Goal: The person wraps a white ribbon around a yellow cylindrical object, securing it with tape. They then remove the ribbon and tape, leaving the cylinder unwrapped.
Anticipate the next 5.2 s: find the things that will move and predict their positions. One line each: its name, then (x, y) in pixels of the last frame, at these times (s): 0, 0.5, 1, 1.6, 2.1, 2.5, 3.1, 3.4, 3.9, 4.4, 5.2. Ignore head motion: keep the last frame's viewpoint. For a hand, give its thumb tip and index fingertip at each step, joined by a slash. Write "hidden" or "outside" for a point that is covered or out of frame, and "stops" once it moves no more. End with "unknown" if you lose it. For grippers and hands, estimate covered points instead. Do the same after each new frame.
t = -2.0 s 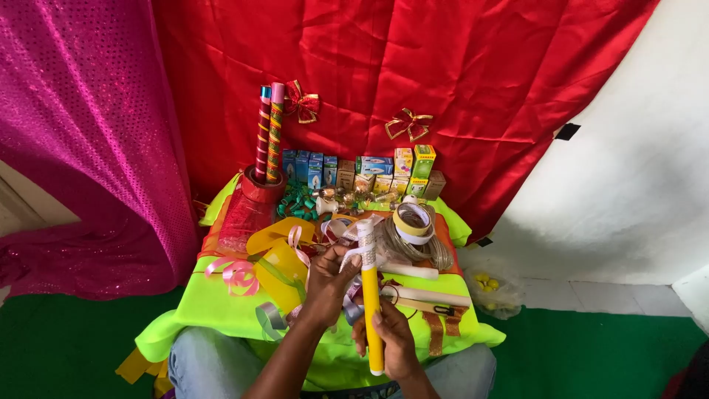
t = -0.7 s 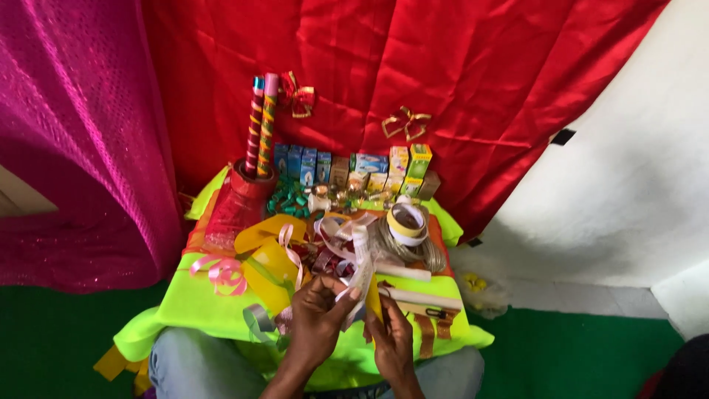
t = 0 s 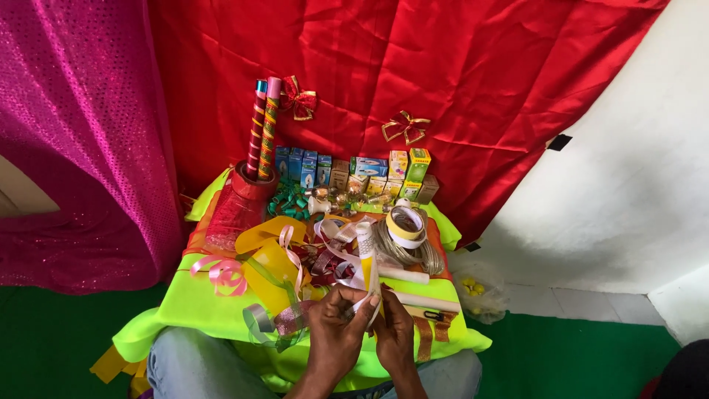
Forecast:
yellow cylindrical tube: (371, 288) (384, 288) (382, 303) (370, 311) (368, 297) (370, 304) (369, 303) (372, 301) (370, 304) (371, 297) (365, 293)
left hand: (375, 298)/(369, 304) (362, 295)/(359, 299) (364, 282)/(359, 287) (363, 289)/(367, 285) (361, 281)/(366, 280) (360, 286)/(364, 283) (365, 291)/(359, 294) (365, 293)/(362, 297) (365, 297)/(362, 305) (370, 292)/(361, 298) (363, 291)/(356, 296)
right hand: (372, 305)/(368, 288) (381, 302)/(374, 292) (389, 318)/(375, 300) (379, 326)/(355, 318) (372, 314)/(367, 305) (379, 314)/(365, 310) (376, 316)/(359, 319) (375, 313)/(362, 310) (378, 315)/(369, 300) (372, 316)/(374, 282) (366, 318)/(378, 280)

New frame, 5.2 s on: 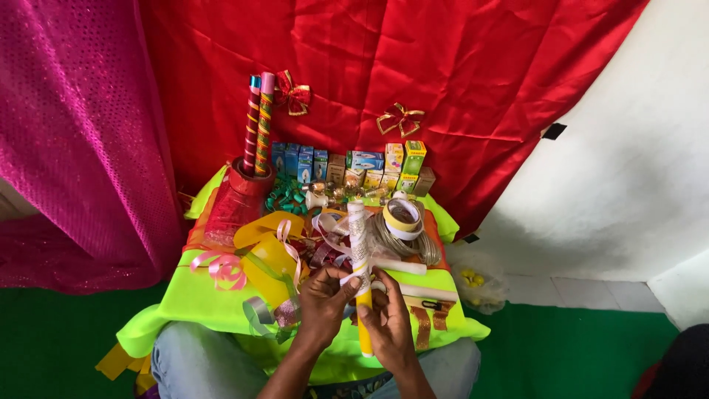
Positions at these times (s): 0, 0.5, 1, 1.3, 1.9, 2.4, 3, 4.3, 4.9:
yellow cylindrical tube: (361, 282) (361, 282) (360, 281) (361, 280) (366, 272) (360, 265) (363, 262) (354, 268) (348, 265)
white ribbon with gold pattern: (359, 255) (356, 255) (357, 257) (357, 257) (361, 255) (353, 249) (357, 248) (348, 256) (342, 257)
left hand: (358, 280)/(352, 284) (358, 283)/(356, 286) (361, 285)/(354, 284) (362, 289)/(356, 291) (365, 286)/(372, 289) (359, 276)/(360, 271) (361, 282)/(360, 291) (352, 290)/(349, 295) (355, 287)/(348, 296)
right hand: (362, 306)/(374, 269) (371, 305)/(372, 278) (364, 306)/(364, 280) (370, 307)/(366, 278) (380, 297)/(371, 265) (364, 297)/(371, 264) (370, 294)/(376, 261) (358, 305)/(370, 267) (365, 300)/(357, 277)

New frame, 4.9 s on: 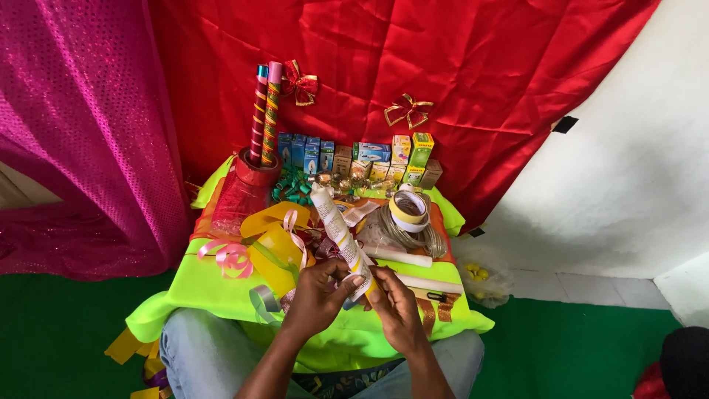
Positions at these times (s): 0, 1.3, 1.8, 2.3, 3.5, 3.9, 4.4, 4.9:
yellow cylindrical tube: (354, 256) (351, 259) (340, 254) (336, 255) (324, 253) (324, 252) (332, 248) (318, 240)
white ribbon with gold pattern: (349, 247) (342, 250) (333, 252) (332, 255) (314, 246) (315, 246) (322, 241) (309, 231)
left hand: (362, 277)/(354, 286) (353, 265)/(354, 250) (339, 254)/(343, 261) (328, 256)/(334, 273) (319, 236)/(324, 237) (324, 245)/(327, 248) (340, 258)/(342, 236) (341, 257)/(340, 254)
right hand: (372, 291)/(364, 268) (380, 282)/(372, 267) (371, 286)/(370, 267) (366, 290)/(362, 301) (412, 281)/(383, 297) (388, 286)/(389, 299) (380, 283)/(385, 261) (364, 290)/(375, 261)

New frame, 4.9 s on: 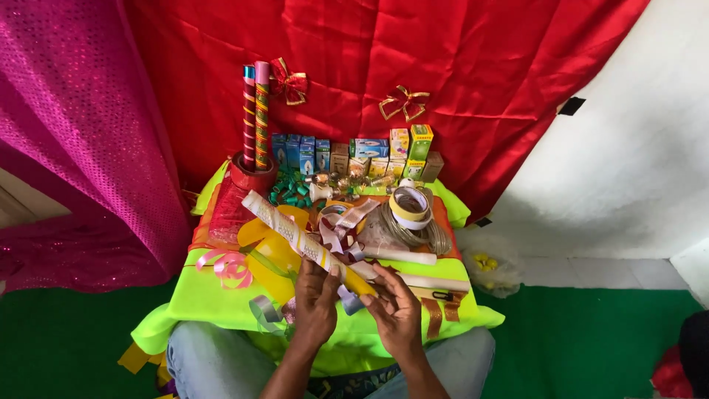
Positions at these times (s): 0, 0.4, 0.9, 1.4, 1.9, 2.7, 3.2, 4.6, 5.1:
yellow cylindrical tube: (314, 248) (328, 240) (335, 241) (330, 240) (308, 223) (271, 215) (278, 224) (317, 230) (315, 224)
white ribbon with gold pattern: (304, 241) (322, 228) (331, 232) (327, 235) (309, 223) (279, 220) (285, 227) (317, 230) (318, 228)
left hand: (338, 266)/(336, 263) (350, 275)/(343, 256) (357, 282)/(343, 263) (348, 280)/(344, 261) (337, 256)/(332, 244) (296, 240)/(288, 224) (317, 243)/(295, 226) (343, 276)/(340, 243) (345, 271)/(331, 239)
right hand: (364, 298)/(375, 267) (364, 302)/(366, 291) (367, 302)/(363, 295) (364, 304)/(358, 294) (391, 260)/(382, 242) (395, 246)/(389, 247) (374, 277)/(358, 279) (368, 281)/(366, 266) (376, 277)/(381, 265)

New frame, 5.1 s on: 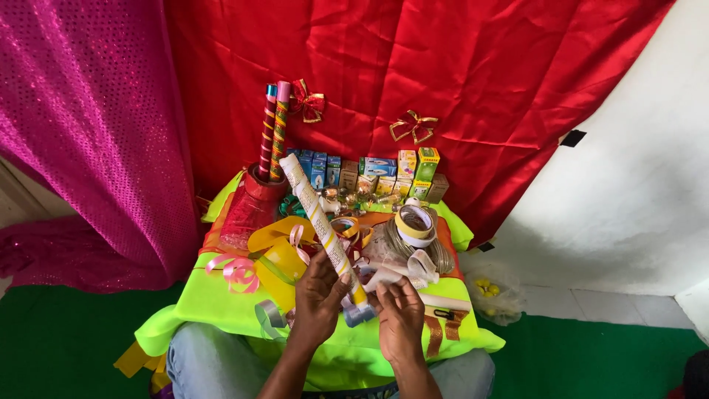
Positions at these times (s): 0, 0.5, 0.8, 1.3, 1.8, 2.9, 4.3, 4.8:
yellow cylindrical tube: (325, 231) (310, 238) (310, 237) (292, 215) (328, 222) (358, 219) (326, 237) (324, 244)
white ribbon with gold pattern: (327, 235) (317, 247) (317, 245) (297, 219) (328, 222) (358, 222) (326, 237) (324, 244)
left hand: (350, 277)/(339, 246) (344, 269)/(337, 255) (342, 267)/(332, 255) (334, 240)/(310, 230) (361, 261)/(336, 237) (360, 282)/(359, 288) (357, 273)/(335, 258) (334, 261)/(335, 250)
right hand: (379, 287)/(385, 276) (394, 277)/(396, 267) (388, 281)/(390, 267) (373, 287)/(367, 293) (351, 289)/(359, 278) (370, 293)/(372, 280) (355, 294)/(359, 269) (356, 303)/(361, 277)

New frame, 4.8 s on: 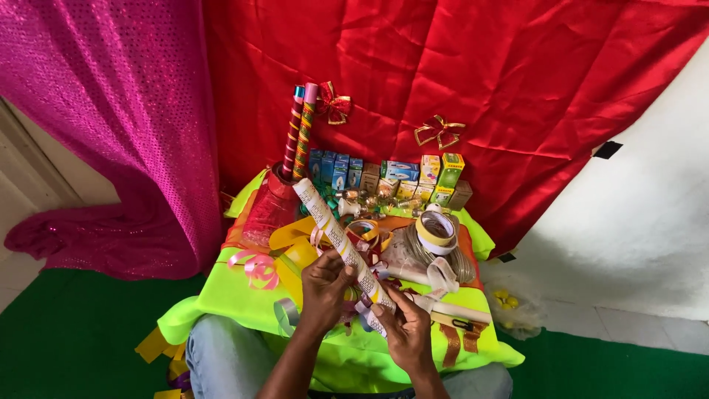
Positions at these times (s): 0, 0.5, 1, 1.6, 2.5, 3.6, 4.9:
yellow cylindrical tube: (346, 247) (346, 253) (352, 256) (345, 265) (348, 262) stops
white ribbon with gold pattern: (346, 247) (346, 253) (352, 256) (345, 265) (348, 262) stops
left hand: (355, 265)/(356, 254) (355, 270)/(354, 269) (361, 273)/(361, 275) (297, 246)/(349, 229) (339, 257)/(346, 237) (343, 263)/(358, 242) (367, 288)/(354, 288)

